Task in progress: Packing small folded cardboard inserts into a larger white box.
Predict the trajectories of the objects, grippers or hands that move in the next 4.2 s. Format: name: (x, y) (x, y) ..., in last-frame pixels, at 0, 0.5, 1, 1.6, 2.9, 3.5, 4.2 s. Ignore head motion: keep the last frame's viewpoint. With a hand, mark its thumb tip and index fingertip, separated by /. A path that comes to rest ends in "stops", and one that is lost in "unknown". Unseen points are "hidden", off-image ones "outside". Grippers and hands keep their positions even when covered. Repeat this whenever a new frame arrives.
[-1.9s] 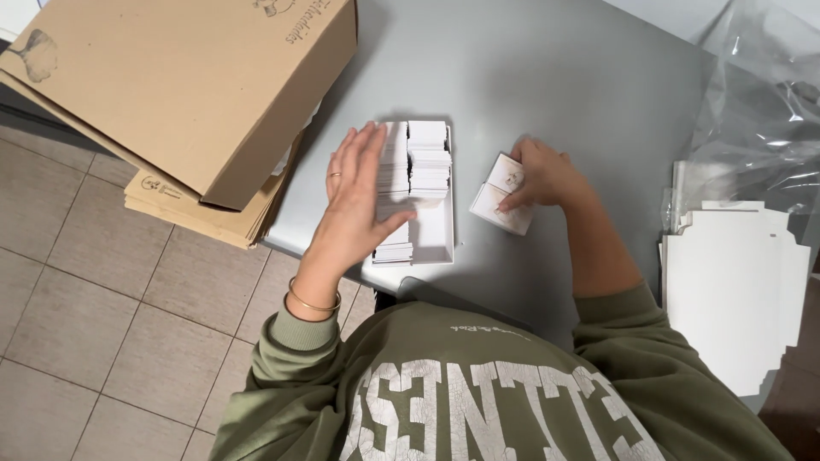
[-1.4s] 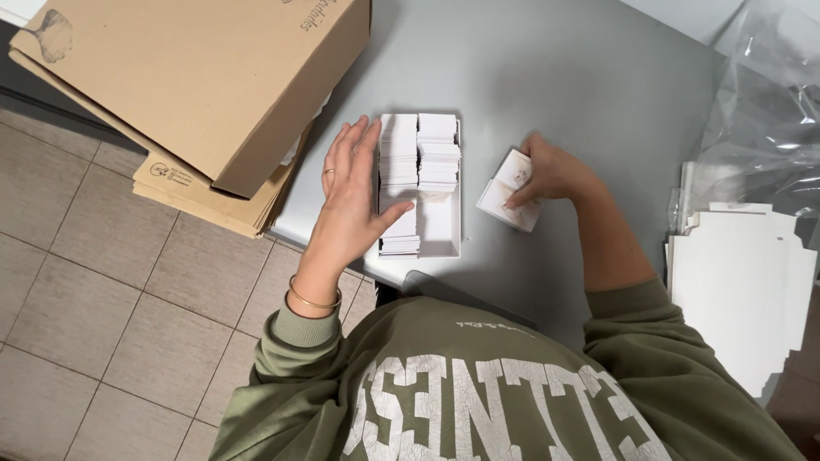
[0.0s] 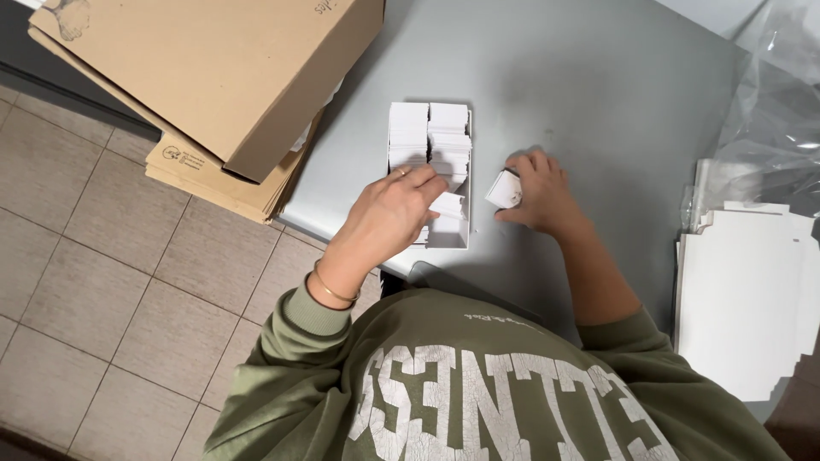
stack of small white folded inserts: (504, 191) (502, 191) (496, 208) (459, 225) (447, 217) (450, 218) (449, 208)
left hand: (434, 218)/(442, 190) (437, 197)/(446, 184) (426, 199)/(442, 167) (435, 203)/(432, 184) (409, 189)/(404, 175) (437, 215)/(440, 188) (414, 253)/(418, 197)
right hand: (500, 219)/(510, 169) (501, 213)/(508, 177) (506, 202)/(508, 169) (462, 235)/(472, 207) (449, 228)/(468, 209) (452, 233)/(458, 223) (456, 236)/(456, 226)

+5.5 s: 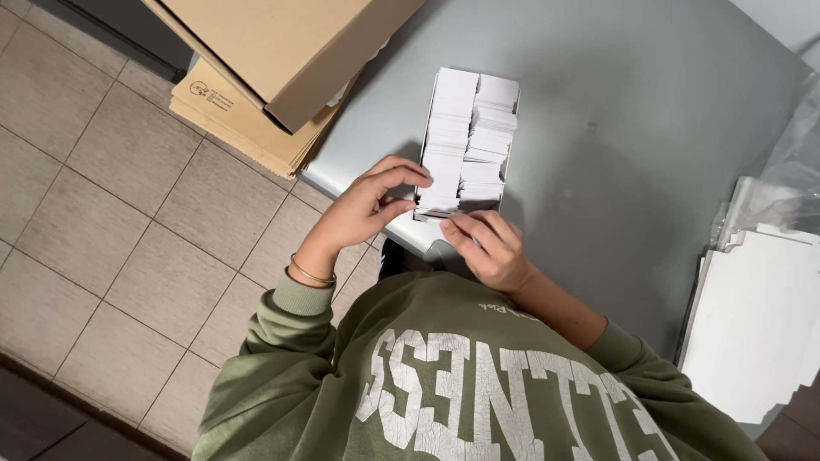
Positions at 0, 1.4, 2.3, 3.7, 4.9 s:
left hand: (413, 206)/(429, 186) (416, 200)/(412, 152) (406, 184)/(413, 142) (419, 156)/(410, 105) (513, 184)/(489, 104)
right hand: (456, 231)/(446, 220) (458, 232)/(468, 211) (455, 255)/(459, 203) (477, 241)/(477, 222) (455, 211)/(498, 133)

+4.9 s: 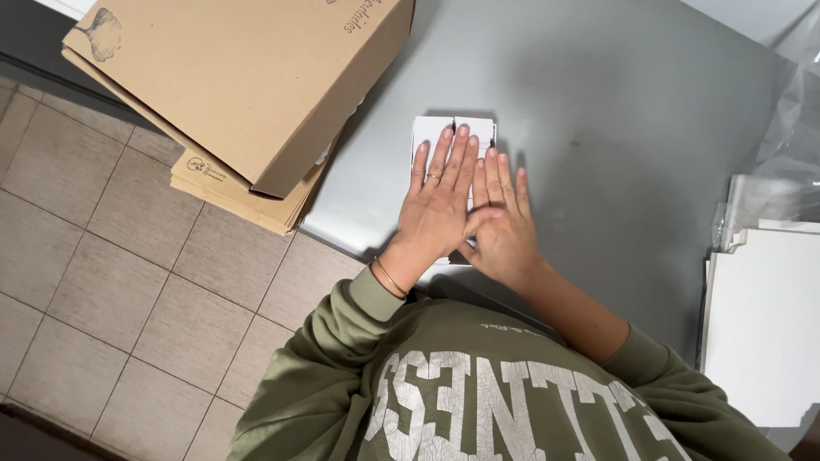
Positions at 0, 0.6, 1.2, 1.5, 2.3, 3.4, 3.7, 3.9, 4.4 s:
left hand: (503, 210)/(470, 138) (513, 196)/(471, 120) (488, 172)/(444, 98) (393, 163)/(400, 125) (406, 183)/(415, 138) (447, 214)/(412, 164) (444, 214)/(411, 169) (446, 214)/(410, 165) (464, 234)/(469, 147)
right hand: (452, 240)/(482, 164) (452, 244)/(486, 159) (453, 251)/(504, 139) (502, 180)/(507, 142) (514, 175)/(497, 140) (459, 243)/(476, 160) (455, 240)/(492, 152) (461, 247)/(501, 146) (488, 250)/(524, 175)

